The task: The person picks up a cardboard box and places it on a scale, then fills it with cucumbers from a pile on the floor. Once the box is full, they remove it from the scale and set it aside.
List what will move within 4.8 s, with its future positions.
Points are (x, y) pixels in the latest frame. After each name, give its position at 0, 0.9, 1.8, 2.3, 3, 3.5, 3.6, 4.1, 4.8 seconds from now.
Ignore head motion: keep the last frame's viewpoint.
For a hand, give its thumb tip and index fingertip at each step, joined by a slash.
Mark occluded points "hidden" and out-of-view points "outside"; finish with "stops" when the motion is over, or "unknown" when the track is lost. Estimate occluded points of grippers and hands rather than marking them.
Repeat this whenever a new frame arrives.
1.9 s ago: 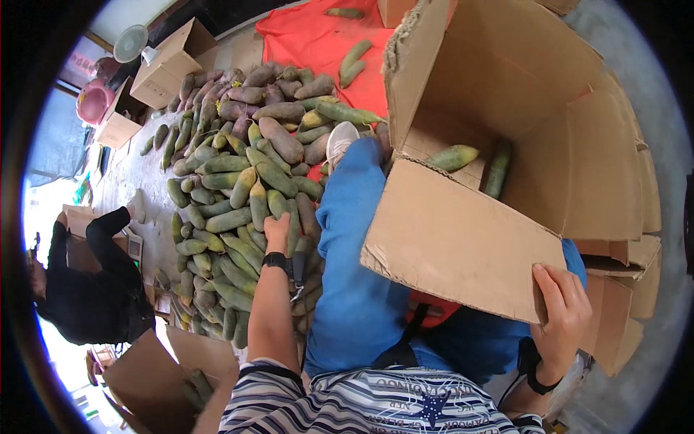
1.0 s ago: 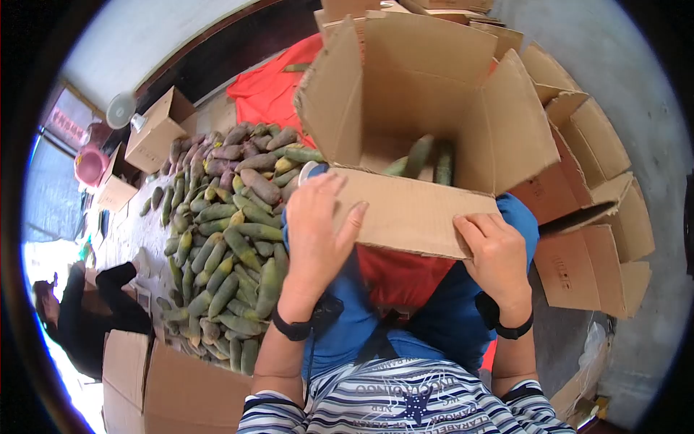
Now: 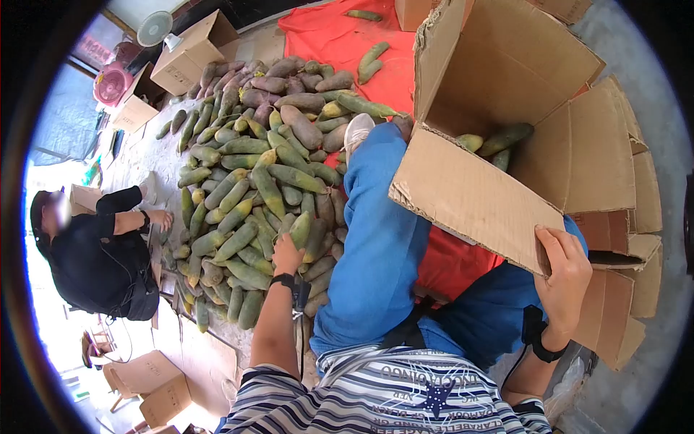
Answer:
open cardboard box: (504, 130) (539, 138) (513, 133) (500, 120) (497, 109) (521, 120) (527, 122) (520, 119) (498, 118)
plump green cucumber: (298, 231) (228, 134) (484, 159) stops
yellow-tipped green cucumber: (268, 191) (268, 191) (268, 191) (262, 177) (271, 182) (275, 207) (259, 180) (476, 138) hidden
left hand: (303, 248)/(287, 237) (293, 161)/(255, 128) (327, 222)/(317, 210) (279, 188)/(255, 187) (285, 194)/(265, 193) (284, 214)/(262, 202) (269, 195)/(247, 179) (354, 162)/(344, 144) (313, 193)/(315, 174)

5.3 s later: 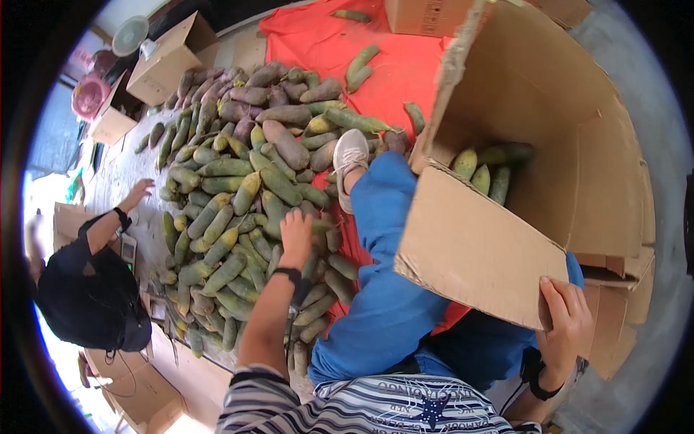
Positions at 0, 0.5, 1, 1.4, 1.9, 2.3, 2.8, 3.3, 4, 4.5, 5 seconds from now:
green cucumber: (304, 222) (245, 230) hidden hidden hidden hidden hidden hidden hidden hidden hidden
long green cucumber: hidden hidden (250, 378) (237, 313) (251, 304) (245, 213) (405, 156) (459, 142) (459, 142) hidden hidden
long green cucumber: hidden hidden (253, 273) (253, 273) (253, 273) (253, 273) (253, 273) (241, 258) (248, 237) (512, 151) (472, 161)
left hand: (304, 231)/(306, 220) (274, 256)/(219, 229) (388, 278)/(364, 242) (255, 306)/(233, 311) (245, 302)/(249, 306) (274, 281)/(236, 246) (305, 215)/(296, 201) (242, 267)/(233, 251) (249, 257)/(222, 243) (475, 282)/(486, 237) (441, 303)/(455, 281)
right hand: (547, 307)/(548, 281) (543, 308)/(552, 293) (542, 312)/(547, 292) (542, 311)/(546, 288) (543, 312)/(547, 291) (540, 311)/(548, 295) (544, 311)/(547, 290) (543, 310)/(546, 283) (539, 307)/(547, 289) (540, 309)/(550, 295) (545, 350)/(569, 333)

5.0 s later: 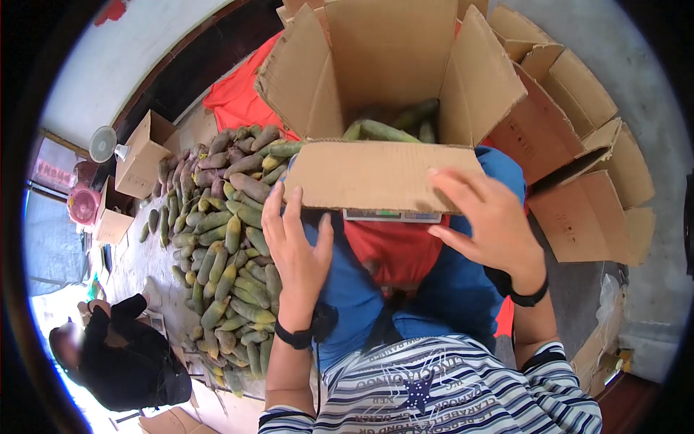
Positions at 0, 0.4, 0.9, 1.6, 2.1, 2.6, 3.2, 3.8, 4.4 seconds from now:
pair of green cucumbers: hidden hidden hidden hidden hidden hidden (261, 291) (265, 293) (235, 153)
left hand: (319, 218)/(295, 188) (299, 221)/(275, 193) (299, 222)/(277, 195) (298, 221)/(274, 195) (299, 227)/(269, 204) (285, 295)/(270, 286) (279, 290)/(263, 287) (279, 296)/(260, 296) (221, 180)/(211, 158)
right hand: (447, 225)/(449, 191) (513, 405)/(599, 378) (501, 384)/(573, 313) (472, 357)/(560, 313) (401, 251)/(388, 229) (355, 264)/(359, 246) (345, 261)/(360, 248) (343, 260)/(360, 247) (348, 258)/(365, 242)

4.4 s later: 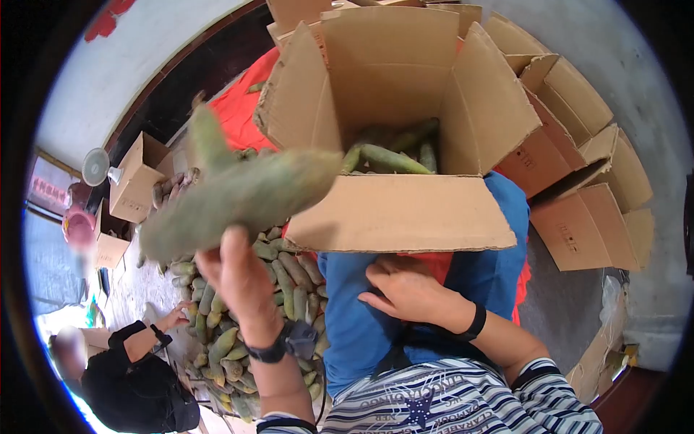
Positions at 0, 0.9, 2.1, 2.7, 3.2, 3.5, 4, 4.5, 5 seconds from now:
pair of green cucumbers: (239, 195) (402, 151) stops
yellow-tipped dark cucumber: hidden hidden (294, 330) (371, 116) (402, 124) stops
green cucumber: hidden hidden (247, 322) (247, 322) (250, 340) (253, 339) (263, 341) (218, 215) (398, 139)
left hand: (229, 234)/(214, 206) (298, 285)/(288, 272) (293, 325)/(294, 328) (270, 178)/(238, 154) (268, 337)/(252, 347) (274, 336)/(269, 349) (264, 341)/(278, 344) (232, 272)/(231, 253) (308, 227)/(281, 203)
right hand: (364, 298)/(379, 281) (371, 303)/(388, 289) (364, 304)/(387, 283) (367, 311)/(388, 292) (368, 304)/(389, 286) (364, 303)/(387, 287) (363, 306)/(385, 284) (351, 316)/(369, 294) (468, 275)/(475, 259)

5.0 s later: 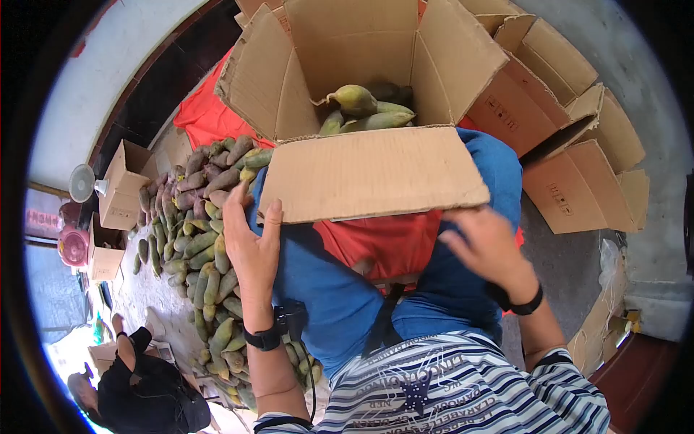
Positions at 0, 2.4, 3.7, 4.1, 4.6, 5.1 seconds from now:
yellow-tipped plump cucumber: (291, 289) (291, 289) (291, 289) (291, 286) (291, 285) (196, 160)
left hand: (270, 201)/(243, 181) (250, 213)/(245, 200) (210, 257)/(214, 255) (296, 301)/(282, 301) (297, 290)/(300, 298) (207, 201)/(175, 186)
right hand: (448, 238)/(453, 221) (491, 200)/(495, 190) (490, 198)/(491, 186) (491, 195)/(490, 182) (485, 195)/(487, 180) (477, 199)/(478, 186)

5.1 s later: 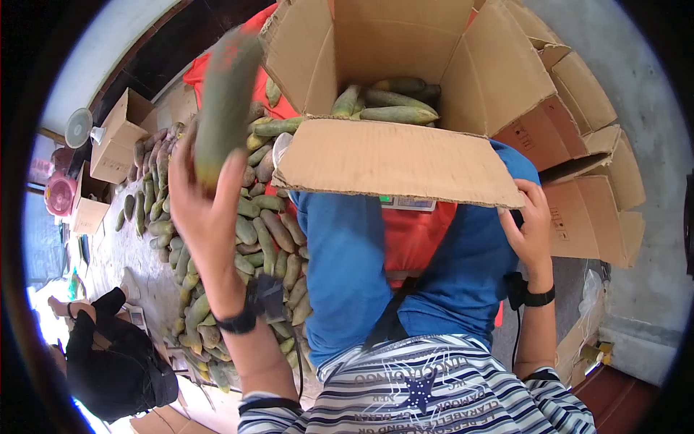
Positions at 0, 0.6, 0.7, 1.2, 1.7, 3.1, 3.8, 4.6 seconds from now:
open cardboard box: (396, 87) (396, 87) (396, 87) (396, 87) (396, 87) (413, 64) (406, 66) (544, 163)
left hand: (233, 153)/(194, 130) (292, 198)/(258, 169) (292, 200)/(263, 171) (288, 204)/(269, 185) (286, 205)/(266, 187) (268, 11)/(253, 22) (285, 31)/(276, 42) (511, 73)/(488, 79)
right hand: (505, 208)/(508, 196) (506, 210)/(511, 201) (504, 210)/(509, 202) (509, 221)/(511, 213) (564, 240)/(558, 236) (638, 287)/(630, 274) (548, 22)/(559, 54) (617, 227)/(606, 240)

